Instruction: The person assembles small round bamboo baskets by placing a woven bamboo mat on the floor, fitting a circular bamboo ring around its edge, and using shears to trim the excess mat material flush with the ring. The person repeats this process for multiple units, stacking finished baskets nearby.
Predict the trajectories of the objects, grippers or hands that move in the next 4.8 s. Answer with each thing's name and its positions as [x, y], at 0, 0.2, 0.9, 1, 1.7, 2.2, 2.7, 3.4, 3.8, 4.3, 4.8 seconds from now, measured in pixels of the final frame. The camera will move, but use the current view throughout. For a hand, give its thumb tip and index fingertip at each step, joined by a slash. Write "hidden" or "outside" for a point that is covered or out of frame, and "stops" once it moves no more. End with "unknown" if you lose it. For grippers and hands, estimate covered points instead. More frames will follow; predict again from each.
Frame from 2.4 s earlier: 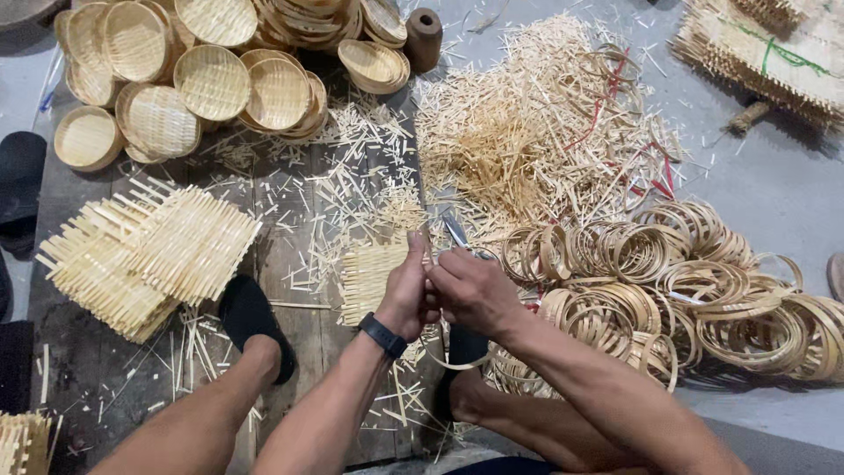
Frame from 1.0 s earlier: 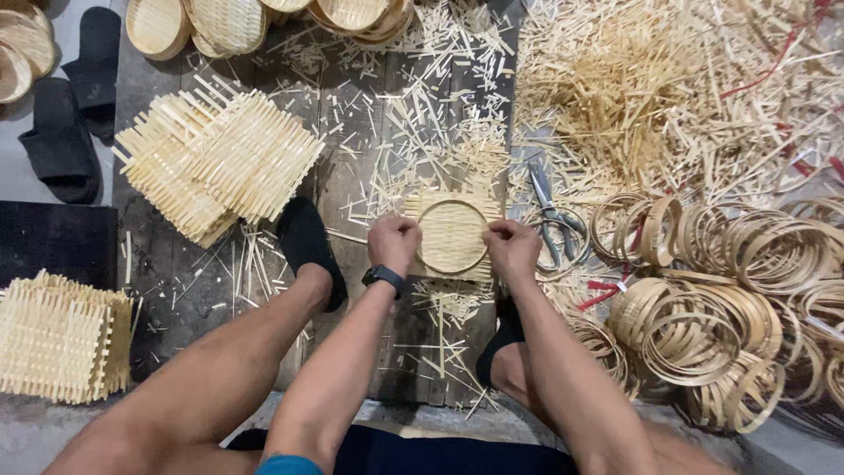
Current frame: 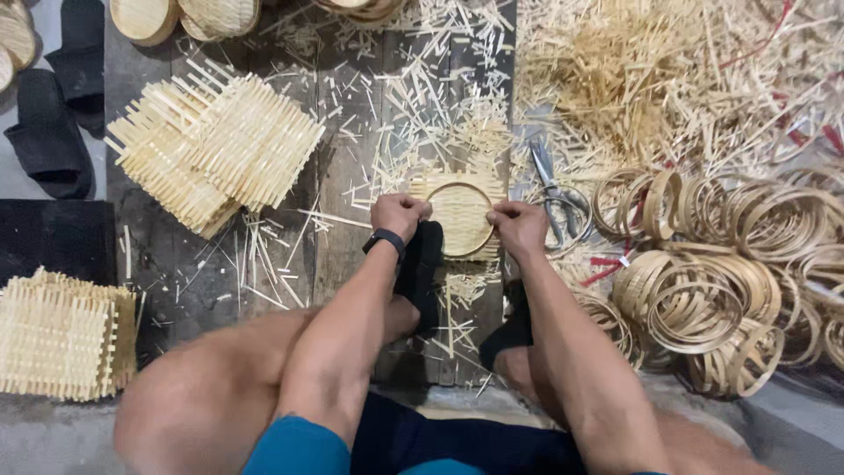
metal shears: [554, 193] [554, 193] [554, 193] [554, 193] [554, 193] [554, 193] [554, 193] [537, 194] [535, 226] [508, 200] [517, 199]
bamboo ring: [459, 219] [458, 216] [457, 221] [456, 220] [454, 230] [461, 211] [459, 206] [465, 198] [455, 195] [457, 191] [458, 197]
woven bamboo mat: [458, 219] [458, 219] [459, 204] [459, 203] [457, 214] [471, 202] [499, 174] [497, 153] [470, 145] [469, 138] [473, 149]
round wooden mold with block handle: hidden hidden hidden hidden hidden [460, 222] [460, 209] [465, 199] [455, 196] [458, 192] [461, 198]
left hand: [426, 207]/[419, 208] [425, 207]/[418, 204] [458, 187]/[457, 185] [458, 187]/[458, 185] [457, 191]/[447, 199] [464, 203]/[457, 184] [459, 237]/[451, 201] [453, 219]/[477, 185] [464, 220]/[460, 177] [473, 209]/[465, 166] [456, 219]/[453, 177]
right hand: [490, 212]/[494, 207] [491, 217]/[495, 213] [446, 253]/[445, 267] [447, 258]/[444, 272] [478, 210]/[479, 215] [596, 180]/[601, 182] [566, 254]/[559, 245] [536, 239]/[552, 220] [527, 247]/[545, 237] [515, 229]/[538, 218] [525, 220]/[544, 212]

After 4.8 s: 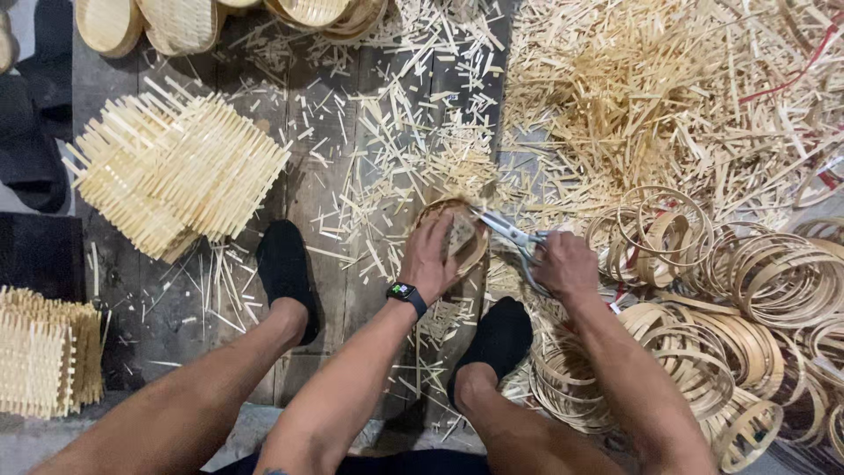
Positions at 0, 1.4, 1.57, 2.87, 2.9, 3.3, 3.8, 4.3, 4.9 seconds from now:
metal shears: [520, 237] [514, 232] [520, 238] [515, 238] [517, 239] [558, 219] stops
bamboo ring: [451, 235] [453, 235] [447, 235] [446, 241] [445, 241] [450, 240] [466, 268] [458, 260] [454, 254]
round wooden mold with block handle: [454, 236] [454, 237] [448, 237] [448, 242] [447, 243] [450, 244] [461, 275] [458, 260] [456, 254]
left hand: [449, 257]/[446, 213] [464, 266]/[463, 222] [453, 265]/[463, 225] [448, 273]/[467, 255] [446, 274]/[465, 256] [442, 213]/[437, 207] [467, 237]/[465, 231] [433, 264]/[435, 272] [433, 264]/[437, 259]
right hand: [531, 256]/[554, 247] [545, 247]/[553, 243] [542, 255]/[555, 251] [533, 256]/[553, 250] [537, 255]/[555, 252] [535, 258]/[568, 240] [491, 256]/[491, 254] [484, 270]/[489, 280] [482, 274]/[483, 279]

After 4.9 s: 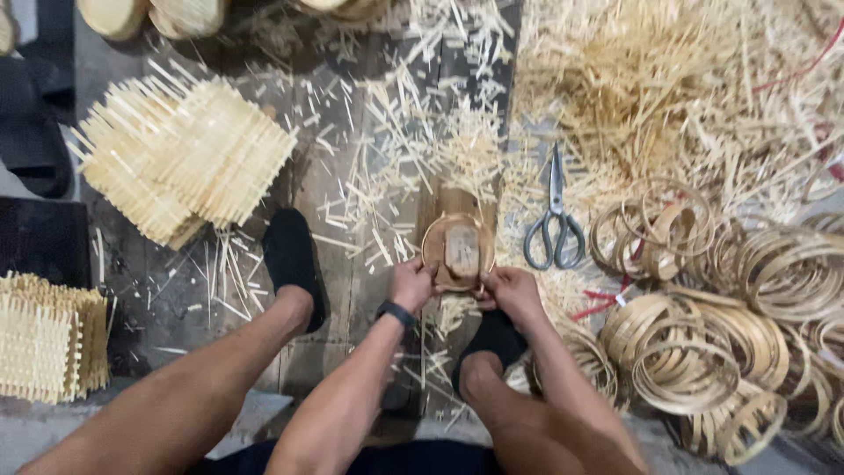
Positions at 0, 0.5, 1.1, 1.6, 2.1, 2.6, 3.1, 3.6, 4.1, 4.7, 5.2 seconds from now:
round wooden mold with block handle: [460, 251] [476, 268] [477, 260] [452, 252] hidden hidden hidden hidden hidden hidden hidden
woven bamboo mat: [227, 152] [227, 152] [227, 152] [227, 163] [438, 249] [447, 245] [451, 261] stops
bamboo ring: [670, 216] [670, 216] [670, 216] [670, 216] [670, 216] [670, 216] [677, 235] [544, 325] [514, 394] [484, 256] [468, 292]
left hand: [436, 260]/[441, 256] [454, 228]/[458, 231] [443, 218]/[444, 234] [275, 188]/[247, 159] [416, 274]/[442, 250] [410, 242]/[401, 239] [383, 215]/[355, 199] [521, 248]/[535, 260] [483, 227]/[484, 299] [414, 194]/[429, 205] [455, 215]/[433, 234]
right hand: [486, 271]/[486, 276] [488, 273]/[476, 275] [507, 270]/[487, 257] [488, 274]/[482, 274] [514, 253]/[494, 251] [479, 252]/[490, 254] [644, 250]/[655, 244] [554, 305]/[570, 279] [488, 299]/[491, 287] [574, 238]/[541, 246] [532, 235]/[538, 267]

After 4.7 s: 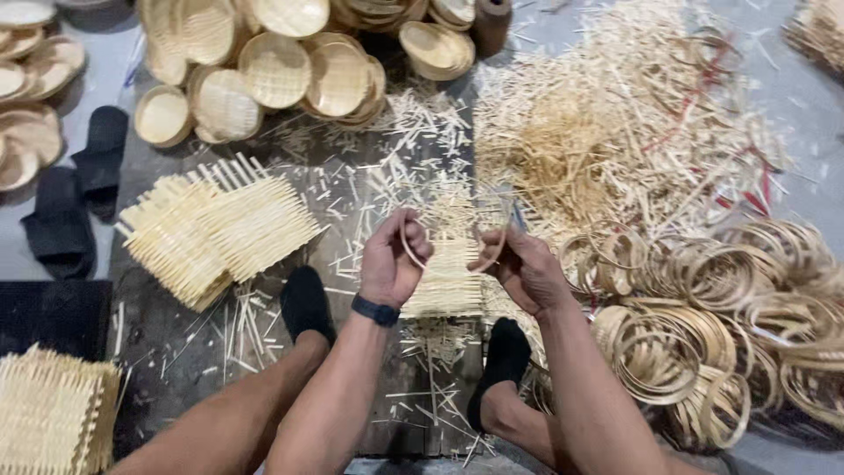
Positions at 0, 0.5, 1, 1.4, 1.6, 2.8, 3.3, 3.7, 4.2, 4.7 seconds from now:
woven bamboo mat: [446, 277] [446, 277] [446, 277] [446, 277] [446, 277] [446, 277] [423, 243] [423, 250] [425, 259] [450, 232]
bamboo ring: [452, 235] [444, 274] [442, 270] [423, 266] [422, 265] [424, 263] [426, 263] [428, 268] [430, 267] [427, 238]
left hand: [394, 207]/[406, 214] [425, 225]/[410, 242] [414, 228]/[410, 244] [390, 263]/[386, 257] [390, 265]/[385, 256] [402, 255]/[395, 248] [426, 230]/[423, 236] [425, 235]/[416, 247] [402, 241]/[396, 259] [432, 271]/[435, 266]
right hand: [511, 220]/[490, 233] [483, 232]/[492, 256] [472, 239]/[476, 253] [453, 262]/[458, 256] [452, 262]/[458, 256] [447, 264]/[450, 271] [434, 283]/[435, 297] [448, 249]/[454, 264] [512, 179]/[514, 184] [544, 288]/[551, 284]

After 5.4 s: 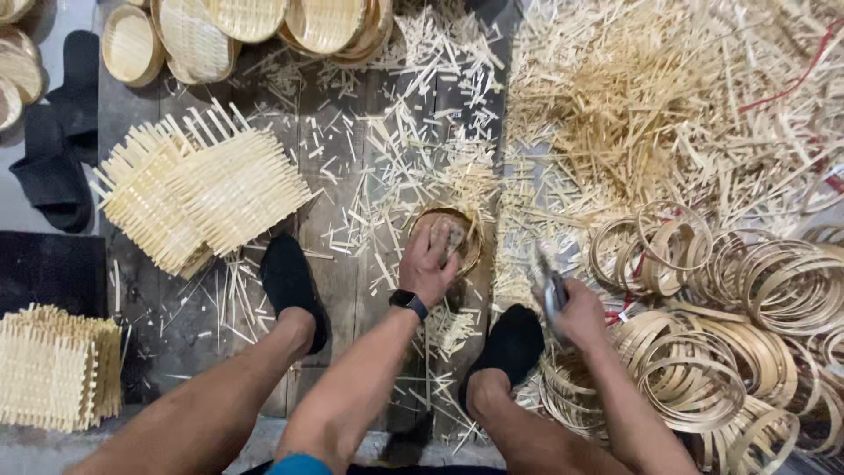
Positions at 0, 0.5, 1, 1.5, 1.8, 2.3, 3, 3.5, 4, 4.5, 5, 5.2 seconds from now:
metal shears: [553, 284] [520, 255] [531, 246] [509, 244] [514, 247] [518, 246] [509, 247] [510, 248] [509, 242] [534, 248] [534, 236] [534, 236]
round wooden mold with block handle: [446, 240] [450, 247] [449, 246] [454, 250] [451, 253] [445, 247] [443, 251] [436, 246] [445, 250] [444, 256] [455, 279] [452, 288]
bamboo ring: [444, 241] [448, 248] [449, 246] [452, 249] [449, 252] [443, 246] [442, 250] [436, 246] [445, 250] [445, 257] [456, 271] [452, 281]
left hand: [457, 252]/[448, 215] [457, 264]/[453, 229] [444, 266]/[459, 234] [460, 275]/[452, 240] [449, 275]/[452, 244] [452, 277]/[464, 245] [456, 284]/[454, 243] [449, 278]/[462, 251] [451, 284]/[463, 262] [448, 270]/[457, 248] [450, 252]/[452, 241] [447, 250]/[446, 243]
right hand: [535, 295]/[559, 297] [536, 275]/[554, 265] [532, 268]/[561, 258] [524, 267]/[551, 251] [521, 271]/[552, 251] [525, 268]/[550, 246] [526, 266]/[544, 255] [528, 267]/[550, 252] [522, 262]/[547, 252] [530, 267]/[559, 267] [483, 269]/[483, 262] [478, 269]/[479, 264]

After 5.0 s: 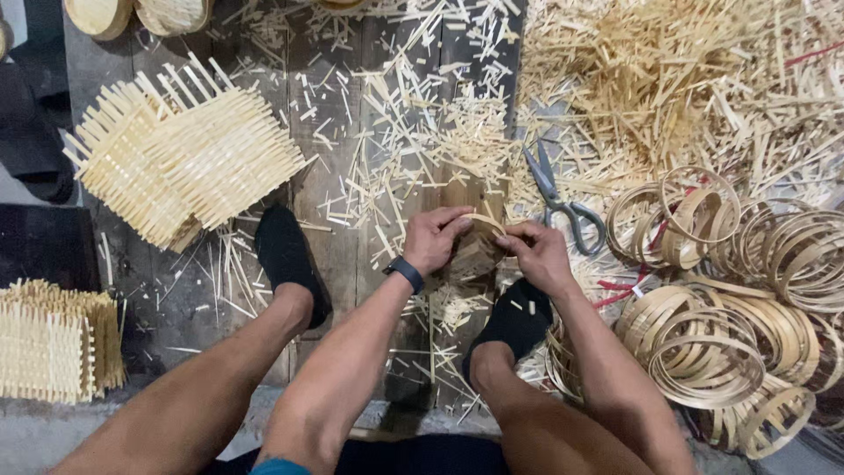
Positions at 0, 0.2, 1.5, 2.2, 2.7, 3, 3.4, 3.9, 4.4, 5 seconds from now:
round wooden mold with block handle: [470, 253] [467, 263] [487, 255] [487, 250] [462, 234] [462, 234] hidden hidden hidden hidden
woven bamboo mat: [233, 157] [233, 157] [233, 157] [233, 157] [238, 151] [231, 133] [449, 241] [461, 229] [471, 237] [471, 237]
bamboo ring: [699, 206] [699, 206] [699, 206] [699, 206] [699, 206] [699, 206] [699, 206] [699, 206] [767, 221] outside
left hand: [465, 225]/[467, 213] [461, 223]/[460, 216] [456, 213]/[461, 221] [459, 213]/[453, 227] [277, 180]/[260, 153] [235, 152]/[232, 143] [447, 292]/[450, 262] [424, 236]/[415, 230] [435, 228]/[406, 200] [560, 300]/[584, 286]
right hand: [500, 243]/[500, 235] [495, 243]/[495, 237] [495, 261]/[486, 262] [520, 260]/[494, 243] [507, 244]/[498, 253] [511, 245]/[501, 247] [489, 241]/[496, 237] [497, 233]/[507, 225] [710, 230]/[720, 229] [604, 345]/[620, 331]

